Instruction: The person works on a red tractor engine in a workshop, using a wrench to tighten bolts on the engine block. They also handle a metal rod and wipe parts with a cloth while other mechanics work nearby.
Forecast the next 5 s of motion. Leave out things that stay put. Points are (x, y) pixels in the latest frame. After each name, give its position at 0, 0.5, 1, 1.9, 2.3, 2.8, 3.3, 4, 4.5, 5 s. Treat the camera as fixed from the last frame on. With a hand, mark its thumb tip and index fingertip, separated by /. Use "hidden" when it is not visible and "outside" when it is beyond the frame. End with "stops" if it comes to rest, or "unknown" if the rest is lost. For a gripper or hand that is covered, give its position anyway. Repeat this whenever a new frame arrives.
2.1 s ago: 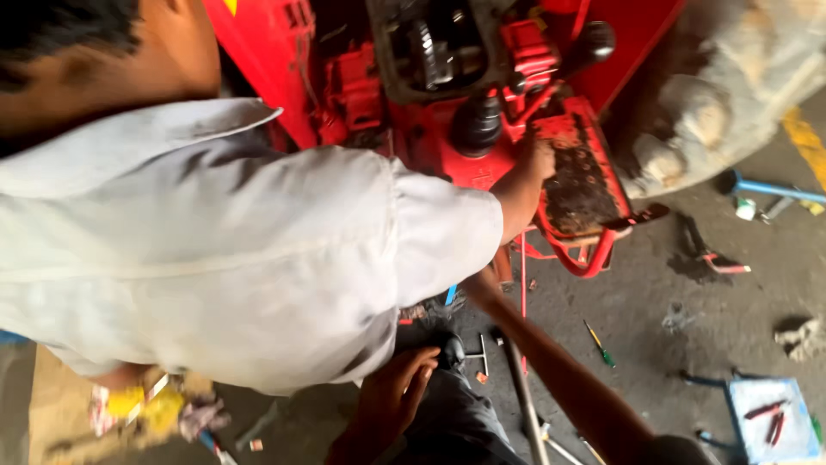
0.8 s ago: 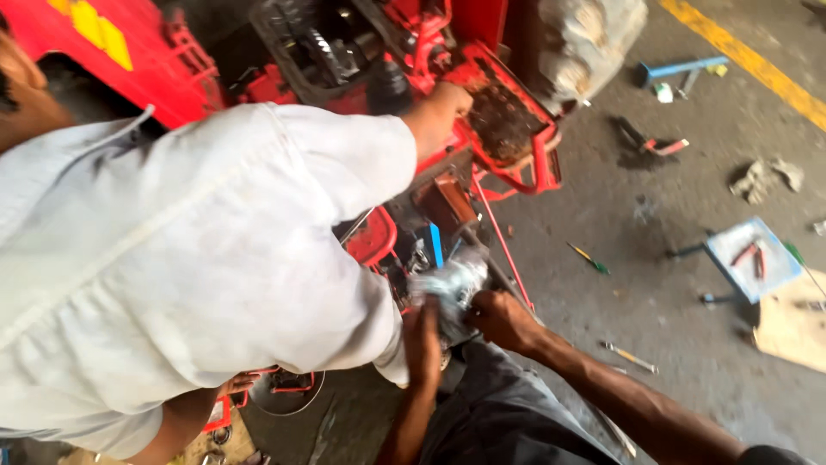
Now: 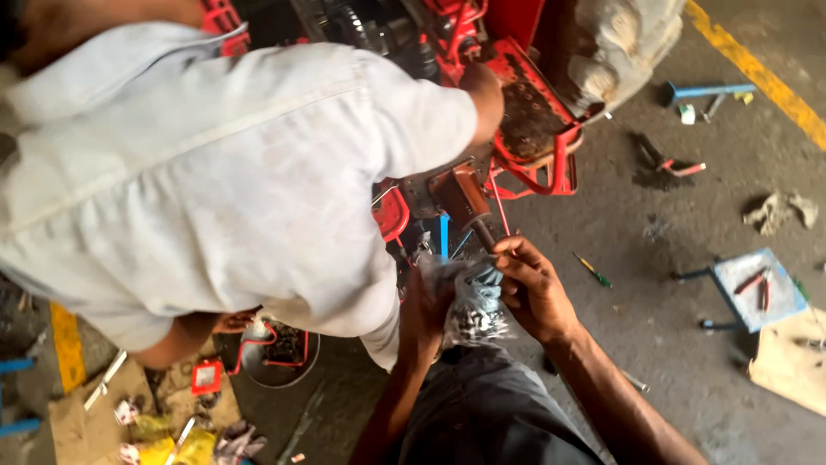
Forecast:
clear plastic bag of small parts: (478, 318) (453, 302) (494, 306) (513, 126) (526, 113) stops
blue-grey cloth: (480, 284) (443, 277) (349, 256) (426, 305) (425, 309) (435, 302) (444, 295) (531, 231) (472, 253) (550, 268)
left hand: (438, 286)/(430, 263) (438, 266)/(436, 257) (465, 247)/(472, 243) (435, 258)/(447, 251) (414, 269)/(429, 252) (401, 244)/(407, 225) (436, 260)/(444, 233) (537, 227)/(519, 186) (484, 198)/(487, 193) (552, 241)/(543, 198)
right hand: (503, 262)/(503, 250) (477, 312)/(459, 261) (527, 297)/(522, 297) (548, 73)/(539, 77) (490, 146)/(478, 124) (529, 186)/(522, 169) (652, 192)/(649, 187) (553, 186)/(526, 172) (750, 168)/(719, 170) (545, 188)/(494, 176)

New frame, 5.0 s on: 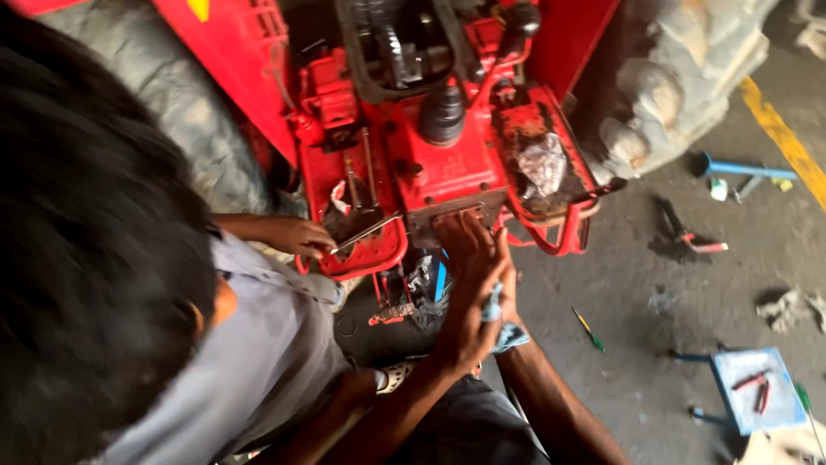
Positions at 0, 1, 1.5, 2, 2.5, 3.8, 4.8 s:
blue-grey cloth: (503, 323) (417, 351) (353, 327) (322, 263) (353, 242) (345, 222) (345, 222)
left hand: (500, 298)/(498, 255) (356, 329)/(359, 305) (305, 271)/(310, 273) (286, 195)/(290, 186) (351, 160)/(354, 153) (412, 96)/(419, 97) (439, 77)/(441, 84)
right hand: (506, 245)/(463, 223) (371, 277)/(360, 270) (367, 254)/(356, 256) (360, 207)/(358, 203) (383, 183)/(383, 181) (492, 94)/(491, 91) (462, 98)/(462, 99)

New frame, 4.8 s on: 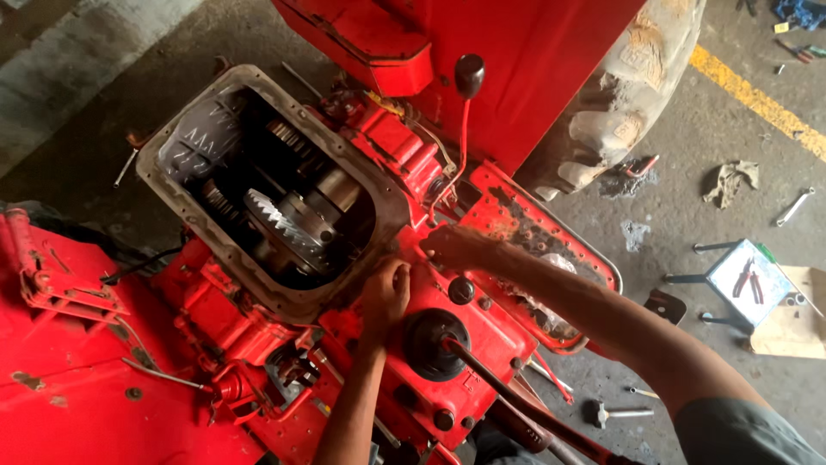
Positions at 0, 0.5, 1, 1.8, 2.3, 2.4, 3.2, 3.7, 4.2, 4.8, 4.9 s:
wiring harness with yellow tape: (386, 105) (386, 105) (386, 105) (386, 105) (386, 105) (386, 105) (412, 85) (604, 145) (627, 188) (591, 199) (591, 208)
right hand: (433, 258)/(433, 256) (434, 262)/(436, 258) (436, 263)/(432, 258) (434, 266)/(433, 254) (435, 244)/(445, 241) (446, 207)/(452, 204) (488, 117)/(481, 122) (575, 171)/(565, 166) (569, 200)/(561, 189) (547, 207)/(539, 198) (550, 214)/(541, 205)

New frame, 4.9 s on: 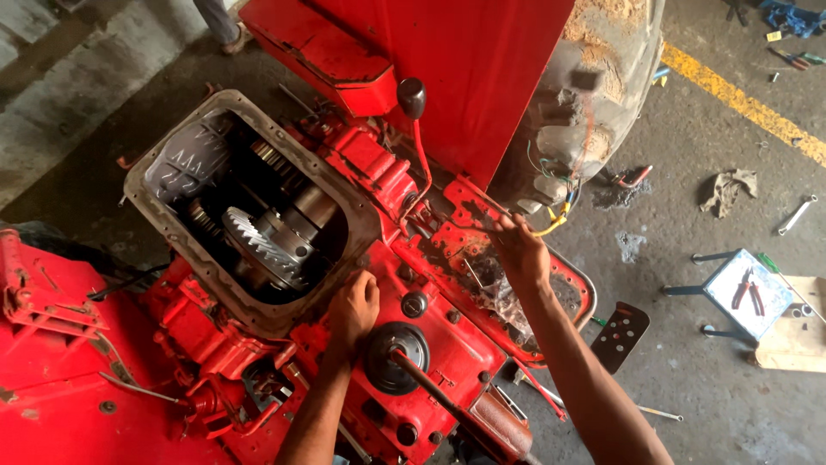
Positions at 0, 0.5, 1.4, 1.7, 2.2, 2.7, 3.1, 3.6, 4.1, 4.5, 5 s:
wiring harness with yellow tape: (556, 218) (548, 246) (479, 202) (457, 219) (517, 217) (536, 259) (548, 248) (540, 257) (555, 256) (559, 251) (560, 252)
left hand: (373, 281)/(372, 281) (374, 282)/(374, 281) (376, 283)/(374, 283) (377, 282)/(375, 282) (381, 270)/(379, 268) (441, 228)/(440, 237) (443, 229)/(449, 227) (442, 226)/(449, 219) (450, 232)/(454, 224) (448, 228)/(456, 229) (446, 232)/(456, 233)
right hand: (524, 224)/(516, 215) (523, 237)/(513, 230) (462, 235)/(460, 232) (454, 252)/(452, 242) (482, 240)/(472, 235) (501, 257)/(487, 246) (476, 216)/(474, 204) (455, 232)/(448, 234) (458, 230)/(457, 227) stops

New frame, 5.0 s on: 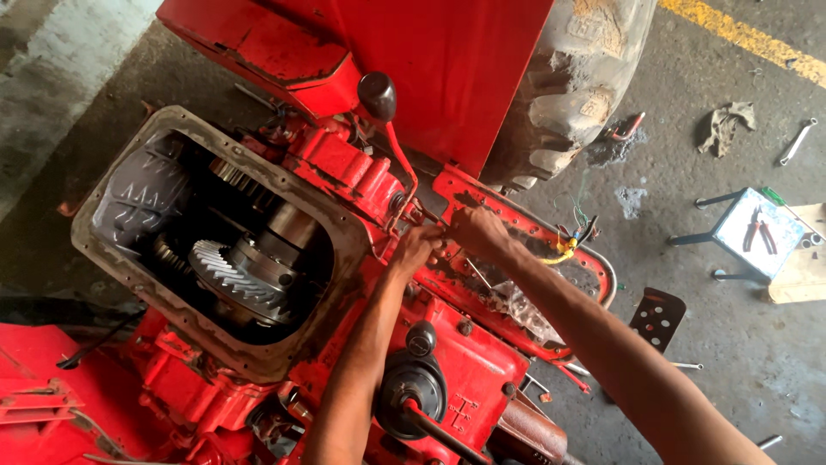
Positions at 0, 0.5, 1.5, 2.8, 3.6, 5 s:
wiring harness with yellow tape: (564, 249) (567, 250) (558, 252) (544, 261) (548, 261) (540, 258)
left hand: (438, 239)/(448, 238) (441, 241)/(451, 235) (437, 241)/(439, 238) (434, 226)/(430, 236) (435, 234)/(439, 231) (431, 221)/(435, 228)
right hand: (447, 232)/(455, 231) (441, 235)/(458, 230) (463, 243)/(454, 234) (447, 222)/(443, 223) (457, 212)/(448, 221) (448, 209)/(445, 204)

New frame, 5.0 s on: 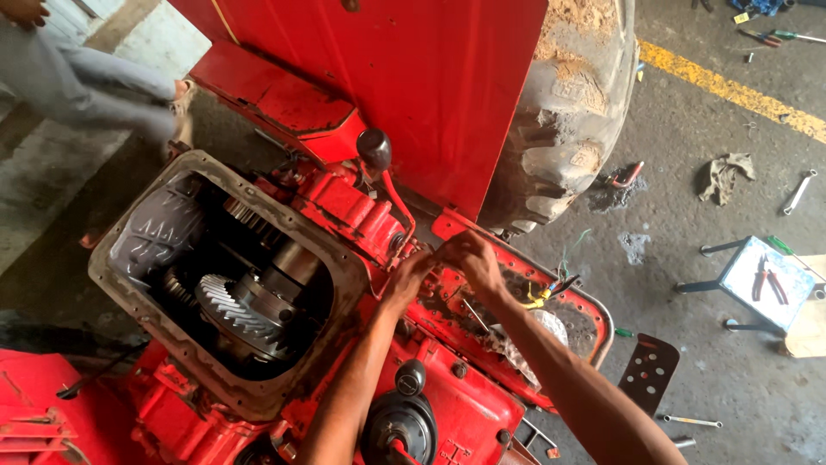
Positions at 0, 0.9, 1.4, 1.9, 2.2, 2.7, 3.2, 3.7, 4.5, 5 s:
wiring harness with yellow tape: (539, 298) (554, 294) (542, 308) (547, 314) (555, 322) stops
left hand: (433, 259)/(438, 266) (444, 269)/(441, 251) (435, 274)/(448, 269) (422, 275)/(436, 276) (416, 308)/(419, 295) (404, 322)/(407, 318) (416, 323)/(412, 314) (411, 330)/(409, 324) (416, 323)/(418, 315) (414, 312)/(414, 310)
right hand: (449, 248)/(446, 243) (461, 237)/(456, 240) (508, 225)/(503, 217) (445, 292)/(444, 284) (436, 300)/(430, 291) (457, 294)/(452, 289) (455, 304)/(449, 302) (451, 303)/(452, 303) stops

